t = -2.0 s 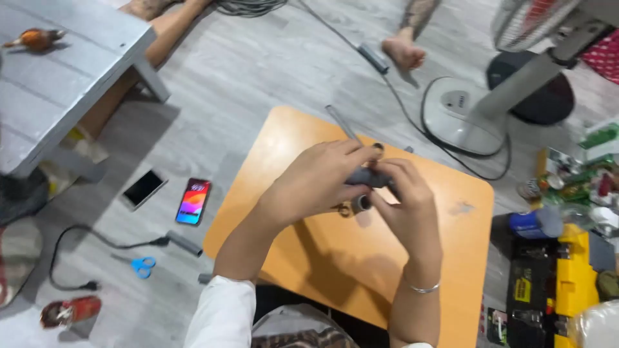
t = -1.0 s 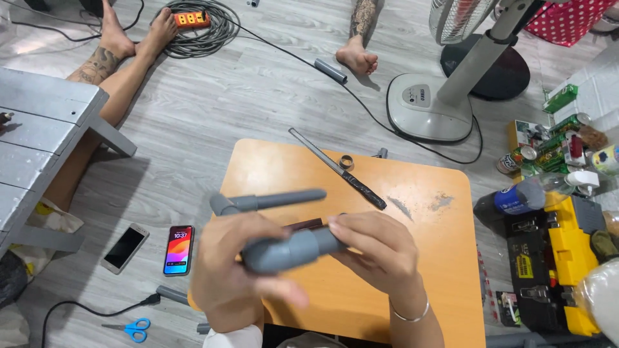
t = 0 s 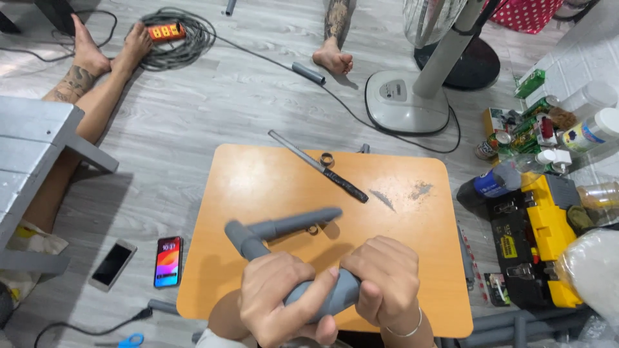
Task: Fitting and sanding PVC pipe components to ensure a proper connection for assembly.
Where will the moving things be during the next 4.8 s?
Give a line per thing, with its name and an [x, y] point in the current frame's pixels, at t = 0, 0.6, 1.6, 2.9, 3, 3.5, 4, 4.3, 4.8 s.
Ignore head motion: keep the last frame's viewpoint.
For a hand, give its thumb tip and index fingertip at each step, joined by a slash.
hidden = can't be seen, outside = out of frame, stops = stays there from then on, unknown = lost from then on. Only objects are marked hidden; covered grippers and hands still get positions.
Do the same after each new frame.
gray PVC pipe assembly with tee and elbow: [249, 240] [241, 212] [235, 220] [220, 212] [214, 214] [215, 216] [231, 220] [233, 210] [221, 218]
short gray PVC pipe piece: hidden hidden hidden [345, 266] [341, 261] [344, 262] [343, 271] [342, 276] [341, 283]
left hand: [337, 313]/[334, 273] [349, 333]/[342, 299] [315, 287]/[313, 259] [310, 288]/[306, 263] [307, 283]/[302, 259] [312, 280]/[306, 261] [331, 293]/[325, 268] [325, 295]/[320, 296] [300, 312]/[297, 278]
right hand: [358, 276]/[340, 271] [353, 280]/[347, 301] [338, 262]/[323, 246] [334, 305]/[324, 248] [340, 284]/[346, 253] [345, 278]/[328, 217] [331, 298]/[329, 267] [328, 341]/[335, 310] [319, 302]/[322, 268]

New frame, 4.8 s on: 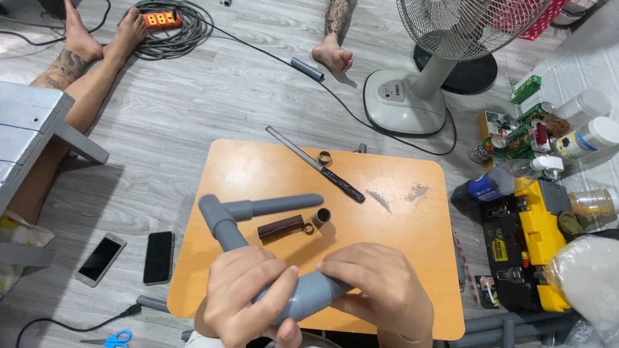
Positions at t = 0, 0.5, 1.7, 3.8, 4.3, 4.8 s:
gray PVC pipe assembly with tee and elbow: [221, 216] [221, 217] [218, 210] [207, 184] [259, 180] [267, 183]
short gray PVC pipe piece: [341, 284] [337, 288] [349, 315] [470, 333] hidden hidden
left hand: [302, 315]/[298, 278] [296, 316]/[298, 276] [303, 303]/[292, 309] [137, 312]/[193, 246] [140, 274]/[205, 233] [62, 301]/[114, 250]
right hand: [319, 303]/[323, 269] [302, 321]/[313, 269] [334, 341]/[322, 320] [429, 346]/outside unknown

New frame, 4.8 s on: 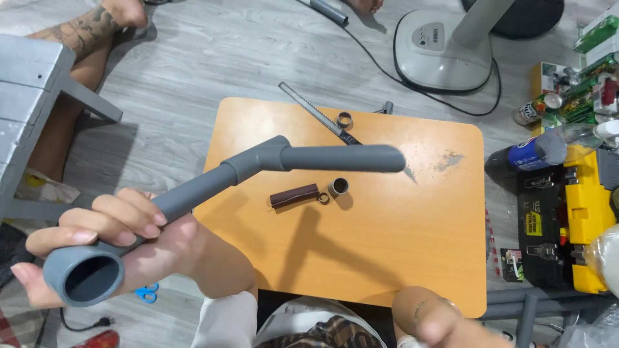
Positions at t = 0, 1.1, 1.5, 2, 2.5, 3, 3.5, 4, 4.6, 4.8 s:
gray PVC pipe assembly with tee and elbow: [259, 159] [259, 174] [252, 176] [229, 176] [210, 179] [188, 171] [186, 173] [192, 172] stops
short gray PVC pipe piece: hidden [436, 236] [438, 239] [426, 241] [464, 205] [364, 186] [327, 187] stops
left hand: [31, 299]/[87, 241] outside/[70, 268] outside/[70, 266] outside/[55, 316] outside outside outside/[101, 340] outside/[107, 339] outside/[111, 336] outside/[112, 335]
right hand: outside [388, 230]/[399, 203] [385, 234]/[409, 205] [387, 247]/[392, 212] [414, 196]/[453, 174] [351, 198]/[352, 180] [334, 189]/[332, 175] [336, 190]/[334, 178] [337, 191]/[334, 176] [333, 187]/[334, 177]

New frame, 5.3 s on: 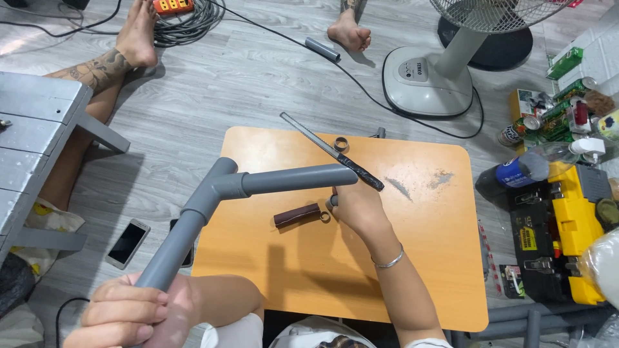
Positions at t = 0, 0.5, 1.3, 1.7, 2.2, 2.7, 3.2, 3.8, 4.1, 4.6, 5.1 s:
gray PVC pipe assembly with tee and elbow: [213, 188] [211, 186] [211, 183] [248, 185] [266, 196] [236, 180] [237, 184] [280, 204] [278, 215] [291, 209] [318, 214]
maroon sandpaper roll: [297, 216] [297, 216] [282, 243] [448, 250] [379, 299] [398, 264] [402, 255] [413, 288] [404, 318] [409, 210] [514, 174]
left hand: outside/[132, 337] outside/[128, 338] outside/[120, 327] [38, 295]/[62, 255] [38, 238]/[68, 229] [25, 325]/[43, 289] [38, 332]/[67, 303] [47, 257]/[81, 240] [42, 258]/[78, 239] [41, 282]/[98, 229] [316, 238]/[317, 167]
right hand: [337, 206]/[338, 195] [337, 200]/[337, 186] [304, 249]/[285, 236] [444, 278]/[457, 236] [388, 320]/[388, 292] [370, 296]/[390, 249] [366, 275]/[387, 242] [397, 310]/[542, 341] [346, 307]/[460, 347] [340, 229]/[415, 211] [417, 201]/[528, 173]

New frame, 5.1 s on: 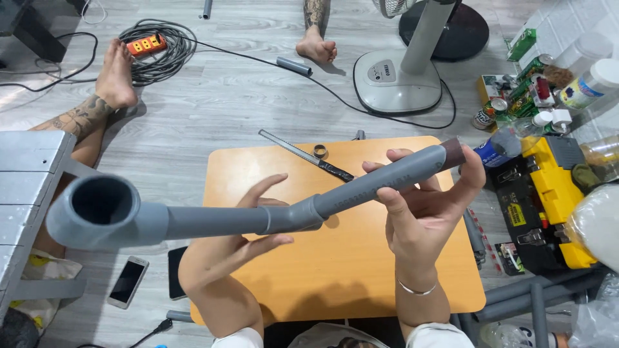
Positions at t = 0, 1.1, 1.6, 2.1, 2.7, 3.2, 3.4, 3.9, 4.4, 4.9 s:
gray PVC pipe assembly with tee and elbow: [285, 218] [191, 232] [180, 238] [178, 242] [181, 248] [175, 254] [174, 253] [178, 252] stops
maroon sandpaper roll: [452, 154] [365, 226] [358, 238] [355, 242] hidden hidden hidden hidden hidden hidden
left hand: [291, 242]/[283, 175] [179, 215]/[161, 140] [166, 219]/[147, 145] [166, 224]/[169, 164] [168, 228]/[181, 176] [155, 232]/[171, 186] [156, 231]/[171, 184] [157, 232]/[167, 186] [152, 226]/[164, 181] [158, 223]/[173, 179]
right hand: [376, 193]/[461, 151] [348, 243]/[379, 223] [352, 257]/[362, 240] [351, 258]/[357, 248] [339, 277]/[347, 272] [334, 277]/[346, 279] [333, 275]/[344, 277] [331, 266]/[336, 246] [331, 274]/[345, 262] [332, 271]/[342, 268]

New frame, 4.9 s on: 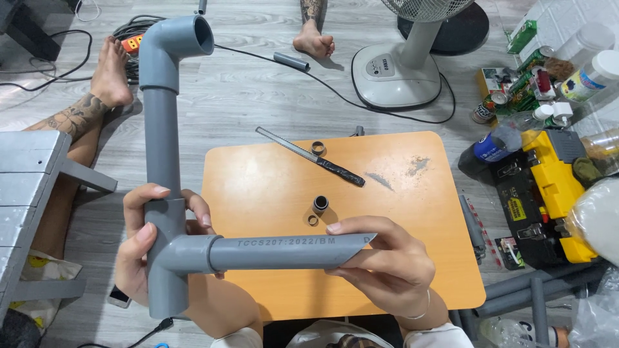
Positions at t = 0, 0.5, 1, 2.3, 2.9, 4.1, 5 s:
gray PVC pipe assembly with tee and elbow: [171, 254] [171, 256] [170, 255] [183, 253] [184, 259] [174, 265] [169, 268]
left hand: [150, 228]/[165, 182] [147, 230]/[161, 183] [147, 229]/[161, 182] [162, 238]/[162, 193] [163, 247]/[161, 205] [154, 238]/[174, 200] [149, 246]/[166, 205]
right hand: [331, 274]/[341, 271] [330, 274]/[340, 273] [331, 272]/[335, 270] [343, 230]/[361, 217] [337, 236]/[348, 216] [309, 266]/[328, 264] [312, 278]/[315, 266]

